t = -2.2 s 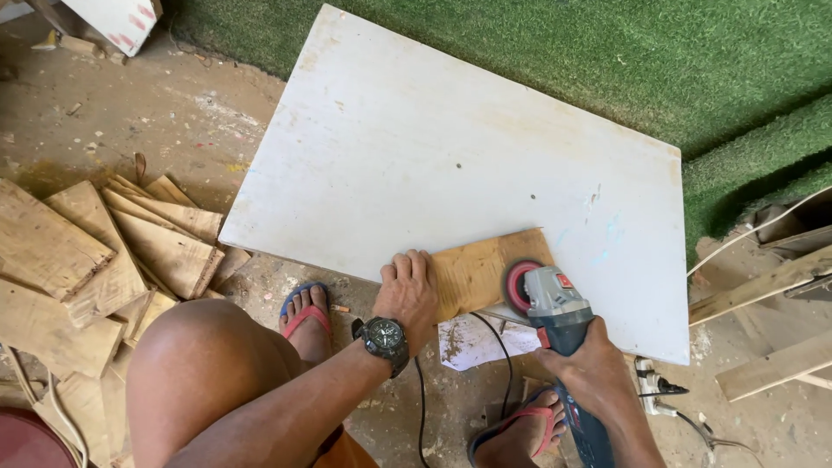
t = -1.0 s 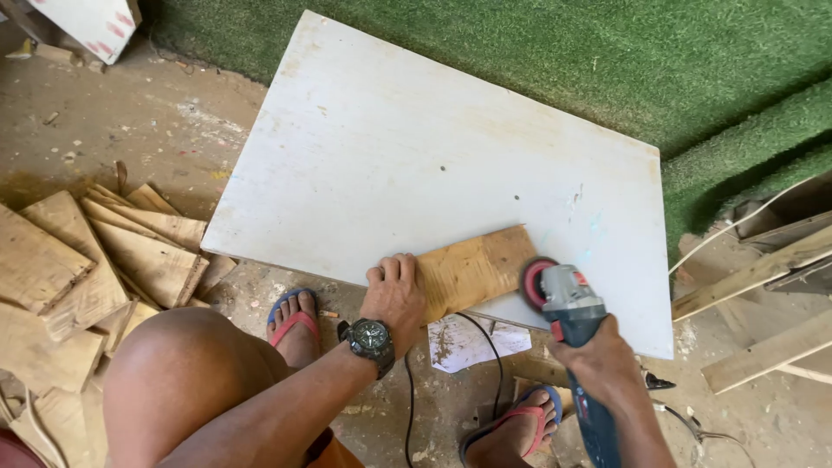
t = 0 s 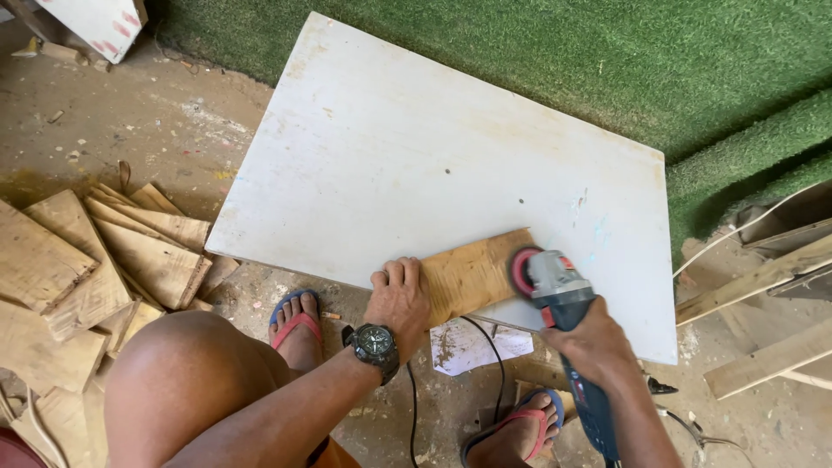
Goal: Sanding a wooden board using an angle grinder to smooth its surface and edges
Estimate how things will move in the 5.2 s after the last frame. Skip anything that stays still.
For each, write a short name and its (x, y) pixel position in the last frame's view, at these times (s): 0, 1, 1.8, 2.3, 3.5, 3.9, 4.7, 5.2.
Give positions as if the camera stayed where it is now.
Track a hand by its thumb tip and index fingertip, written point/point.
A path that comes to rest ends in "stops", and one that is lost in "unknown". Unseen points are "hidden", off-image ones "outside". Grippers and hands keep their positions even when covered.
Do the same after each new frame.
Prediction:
blue and silver angle grinder: (576, 330) (560, 311) (568, 299) (559, 304) (600, 327) (586, 338) (608, 339) (597, 340)
right hand: (537, 338)/(579, 307) (522, 315)/(560, 296) (527, 297)/(565, 280) (521, 302)/(555, 283) (568, 322)/(608, 301) (548, 339)/(586, 313) (574, 335)/(615, 311) (563, 339)/(601, 314)

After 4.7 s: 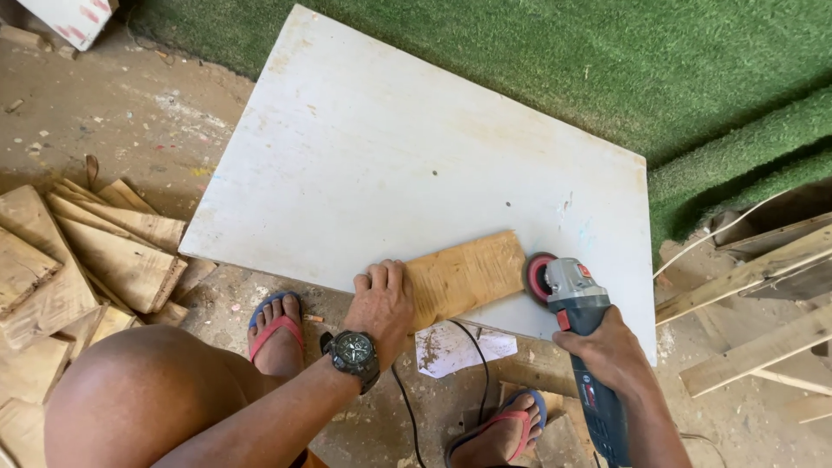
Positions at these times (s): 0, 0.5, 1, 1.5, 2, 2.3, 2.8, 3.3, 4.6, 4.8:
blue and silver angle grinder: (588, 343) (578, 344) (562, 328) (561, 326) (547, 317) (579, 314) (576, 344) (563, 363) (582, 357) (594, 361)
right hand: (555, 340)/(594, 315) (544, 344)/(581, 318) (526, 325)/(559, 309) (522, 327)/(557, 311) (512, 318)/(545, 299) (548, 307)/(580, 295) (539, 344)/(576, 318) (529, 368)/(558, 338) (542, 358)/(586, 328) (553, 358)/(597, 334)

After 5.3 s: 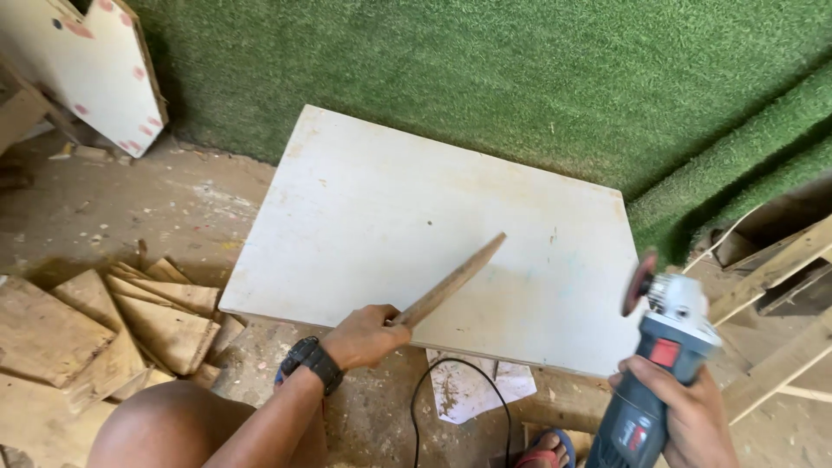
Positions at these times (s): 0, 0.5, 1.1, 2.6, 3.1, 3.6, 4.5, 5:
small wooden board: (446, 287) (421, 305) (400, 302) (417, 307) stops
blue and silver angle grinder: (654, 377) (573, 373) (534, 365) (509, 357) (510, 364) (504, 351) (501, 337) (489, 331)
left hand: (408, 337)/(404, 328) (373, 331)/(357, 307) (369, 347)/(360, 347) (383, 355)/(378, 360) (382, 357)/(382, 356) (383, 359)/(382, 361) (385, 365)/(388, 365) (388, 366)/(392, 371)
right hand: (640, 369)/(655, 352) (551, 375)/(571, 348) (502, 369)/(528, 335) (478, 372)/(507, 329) (479, 377)/(511, 336) (476, 365)/(506, 330) (473, 345)/(506, 317) (458, 346)/(491, 308)

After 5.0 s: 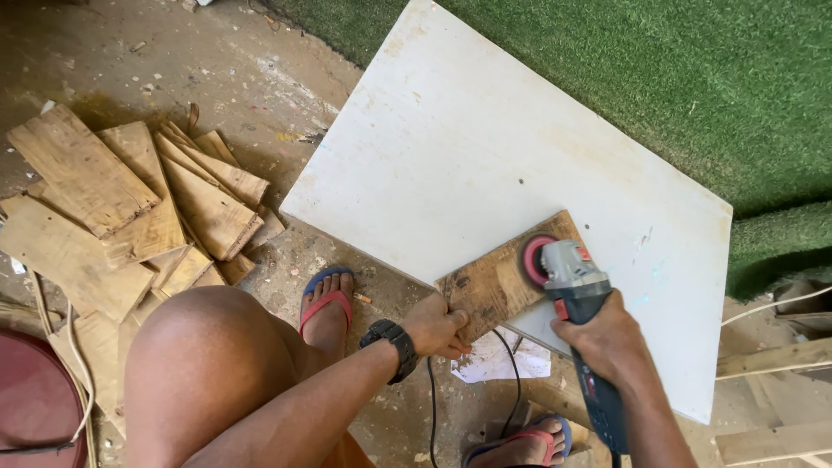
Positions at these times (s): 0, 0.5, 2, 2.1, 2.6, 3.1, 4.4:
blue and silver angle grinder: (588, 325) (584, 310) (585, 310) (591, 305) (607, 305) (581, 307) (617, 291)
left hand: (464, 321)/(464, 326) (462, 312)/(460, 326) (456, 309)/(449, 312) (456, 310)/(450, 313) (470, 317)/(464, 322) stops
right hand: (550, 329)/(595, 300) (546, 308)/(586, 293) (549, 308)/(584, 291) (561, 301)/(594, 286) (571, 301)/(611, 279) (547, 308)/(585, 274) (585, 291)/(621, 270)

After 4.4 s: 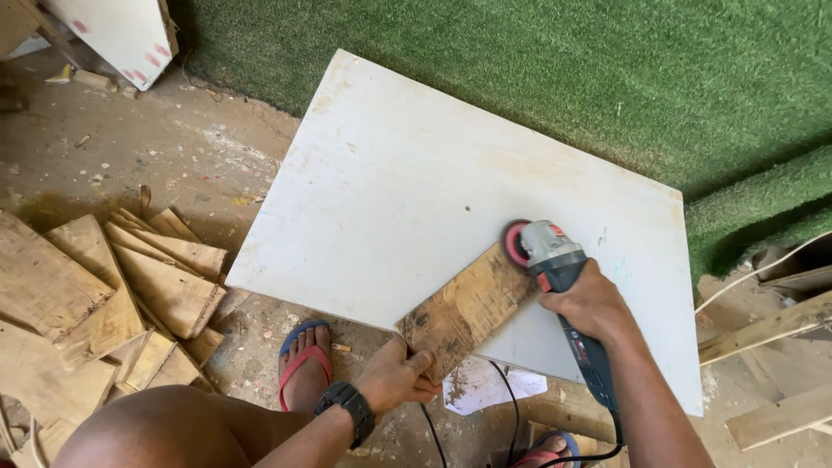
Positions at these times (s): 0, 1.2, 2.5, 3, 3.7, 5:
blue and silver angle grinder: (571, 296) (574, 314) (557, 298) (558, 325) (567, 345) (617, 345)
right hand: (540, 303)/(572, 274) (542, 316)/(577, 288) (527, 306)/(559, 277) (524, 335)/(555, 295) (533, 351)/(566, 315) (582, 340)/(623, 319)

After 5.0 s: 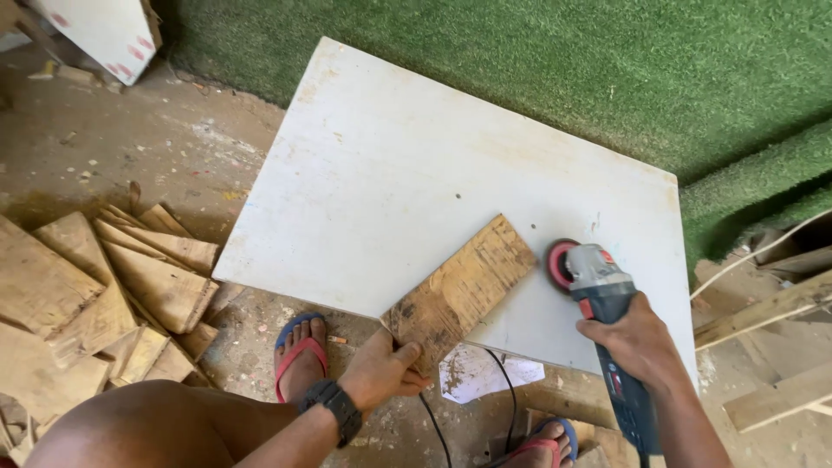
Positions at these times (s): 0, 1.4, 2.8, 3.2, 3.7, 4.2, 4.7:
small wooden board: (459, 294) (450, 276) stops
blue and silver angle grinder: (614, 331) (580, 320) (589, 312) (569, 295) (579, 289) (565, 291) (558, 294)
left hand: (414, 351)/(415, 347) (404, 325)/(411, 273) (402, 327)/(409, 273) (405, 328)/(412, 275) (396, 330)/(413, 275) (397, 326)/(407, 307) (391, 327)/(404, 312)
right hand: (579, 327)/(621, 306) (546, 320)/(585, 296) (553, 313)/(594, 285) (537, 297)/(572, 267) (545, 291)/(581, 265) (529, 297)/(563, 264) (522, 300)/(557, 271)

